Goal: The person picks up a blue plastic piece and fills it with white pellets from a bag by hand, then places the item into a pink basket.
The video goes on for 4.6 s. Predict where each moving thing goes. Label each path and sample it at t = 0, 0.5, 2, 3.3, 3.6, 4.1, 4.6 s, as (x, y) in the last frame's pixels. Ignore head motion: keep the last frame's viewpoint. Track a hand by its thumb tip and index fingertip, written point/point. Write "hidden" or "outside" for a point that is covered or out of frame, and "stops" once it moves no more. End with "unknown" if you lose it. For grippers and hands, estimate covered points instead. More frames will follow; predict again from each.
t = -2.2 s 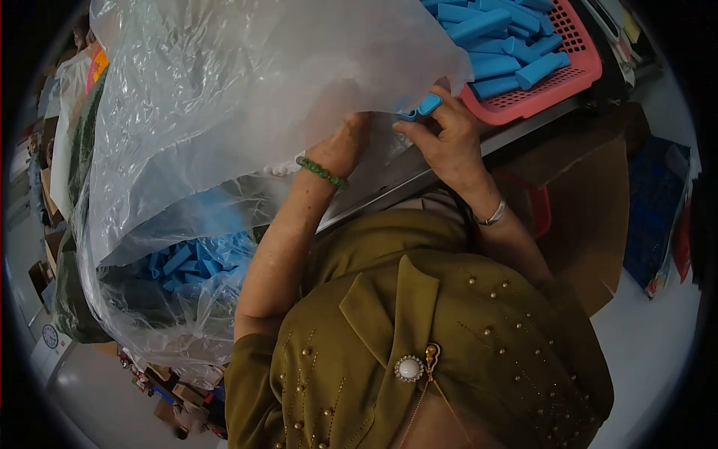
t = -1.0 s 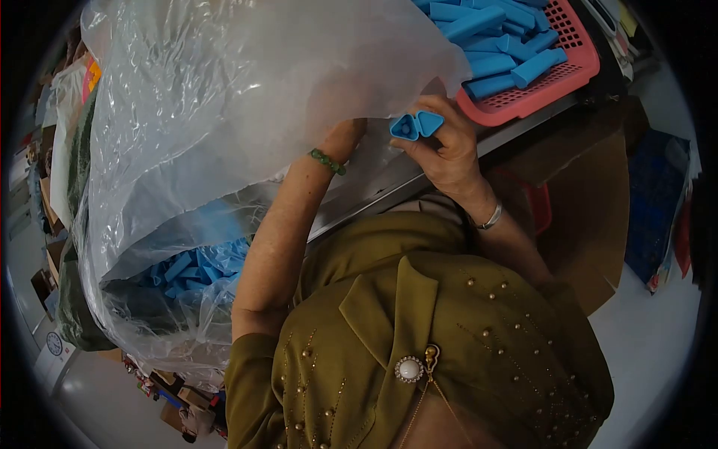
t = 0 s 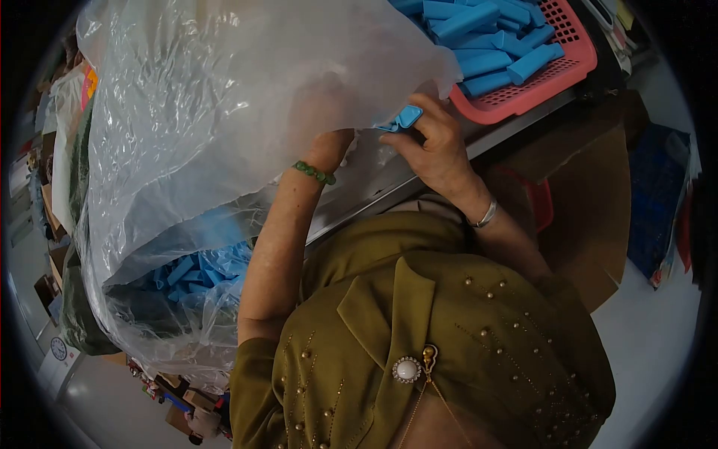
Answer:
left hand: (351, 105)/(353, 96) (349, 108)/(345, 99) (328, 110)/(325, 88) (328, 109)/(329, 96) (356, 125)/(349, 109) (336, 98)/(334, 82) (332, 109)/(325, 98)

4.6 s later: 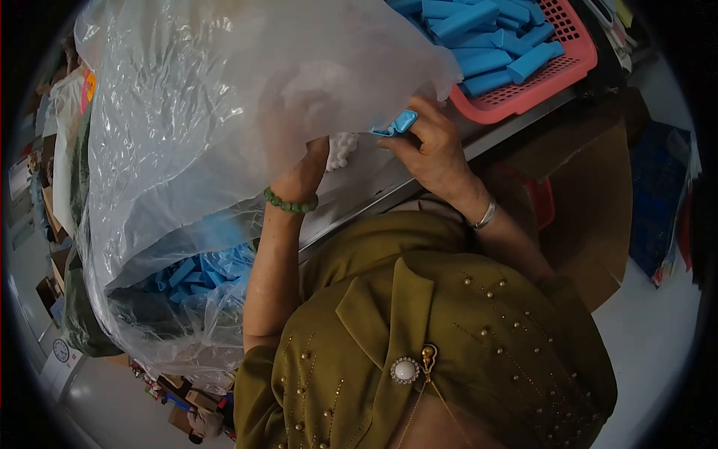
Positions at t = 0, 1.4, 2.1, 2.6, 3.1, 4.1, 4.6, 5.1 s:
blue triangular plastic tube with flip lid: (393, 127) (311, 171) (324, 162) (321, 156) (506, 124) hidden hidden hidden
blue triangular plastic tube with flip lid: hidden hidden hidden hidden hidden (145, 257) (290, 221) (378, 139)
white pellets: hidden hidden hidden hidden (234, 194) (234, 194) (234, 194) (328, 123)
left hand: (331, 110)/(324, 99) (283, 135)/(286, 135) (283, 120)/(288, 114) (270, 117)/(277, 118) (304, 151)/(294, 133) (151, 267)/(138, 271) (288, 245)/(261, 248) (274, 73)/(265, 61)
right hand: (385, 142)/(384, 118) (307, 193)/(273, 159) (323, 166)/(296, 152) (320, 156)/(303, 156) (581, 131)/(537, 103) (344, 200)/(337, 196) (296, 224)/(279, 207) (374, 149)/(376, 148)

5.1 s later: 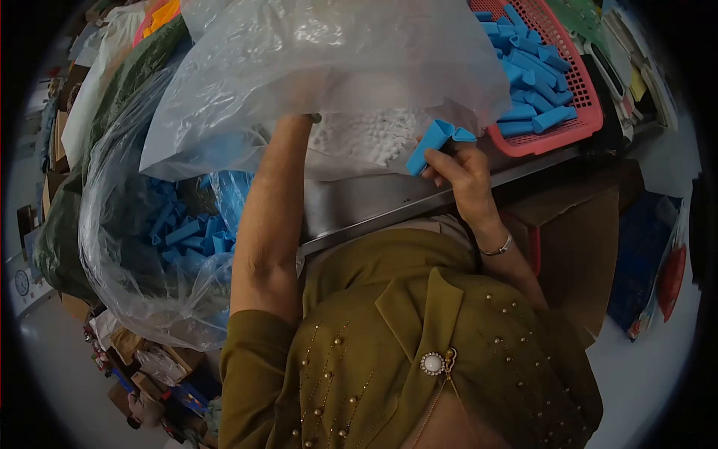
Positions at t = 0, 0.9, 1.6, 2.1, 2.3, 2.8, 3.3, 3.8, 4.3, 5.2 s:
blue triangular plastic tube with flip lid: (431, 146) (428, 150) (417, 151) (429, 144) (441, 151) (453, 150) (457, 149) (440, 152) (428, 155) (443, 138)
white pellets: (368, 135) (367, 128) (352, 121) (348, 124) (357, 132) (362, 135) (369, 133) (371, 135) (359, 146) (355, 142)
left hand: (333, 76)/(328, 63) (337, 110)/(331, 97) (337, 178)/(339, 145) (379, 158)/(387, 135) (372, 171)/(377, 137) (408, 136)/(413, 107) (412, 157)/(427, 133) (399, 175)/(402, 141) (405, 163)/(407, 143) (406, 150)/(413, 122)
right hand: (427, 152)/(426, 154) (422, 164)/(428, 157) (418, 167)/(422, 146) (431, 159)/(430, 135) (444, 165)/(442, 141) (454, 165)/(458, 140) (457, 165)/(462, 141) (455, 166)/(453, 149) (444, 163)/(439, 152) (444, 155)/(444, 139)

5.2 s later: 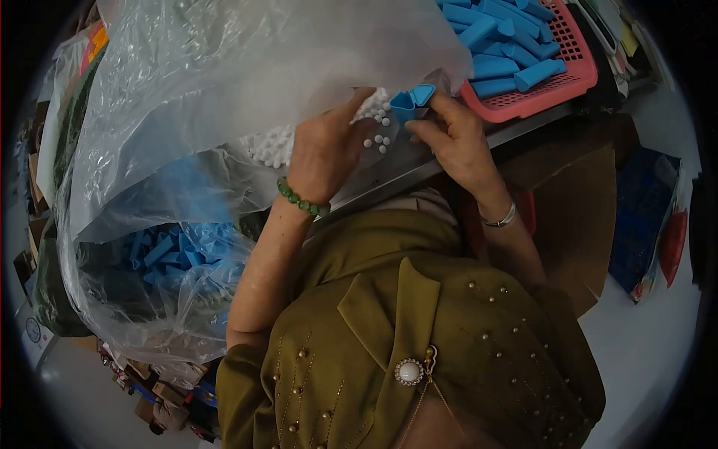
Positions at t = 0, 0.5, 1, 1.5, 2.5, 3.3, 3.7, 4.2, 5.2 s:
blue triangular plastic tube with flip lid: (407, 108) (417, 112) (412, 114) (377, 111) (414, 107) (417, 107) (418, 107) (413, 105) (410, 108)
white pellets: (294, 135) (310, 128) (321, 120) (327, 123) (319, 128) (313, 128) (299, 137) (319, 125) (328, 120)
left hand: (364, 128)/(368, 94) (363, 141)/(377, 126) (353, 114)/(359, 101) (350, 116)/(364, 90) (375, 142)/(382, 136) (374, 139)/(382, 129) (371, 113)/(379, 106) (352, 97)/(354, 89) (369, 103)/(366, 88)
right hand: (410, 128)/(408, 109) (417, 130)/(425, 115) (414, 133)/(421, 115) (391, 129)/(386, 104) (418, 124)/(420, 105) (416, 127)/(421, 101) (417, 127)/(424, 100) (413, 128)/(420, 99) (412, 128)/(415, 105)

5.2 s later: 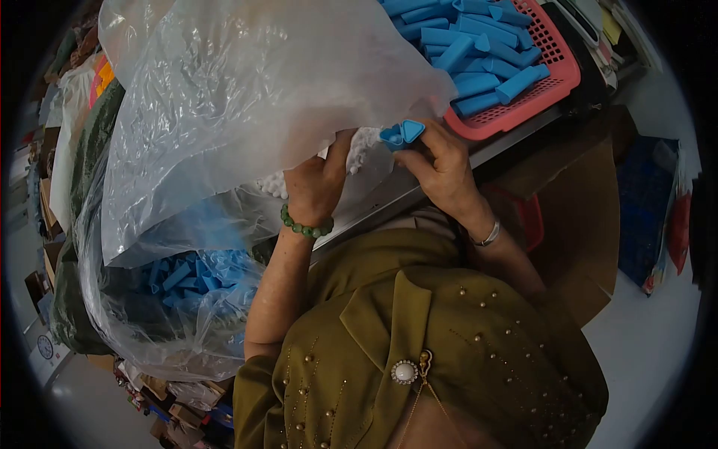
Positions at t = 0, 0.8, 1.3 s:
white pellets: (323, 155) (318, 161) (307, 162)
left hand: (358, 135)/(354, 123) (354, 134)/(360, 126) (368, 149)/(372, 129)

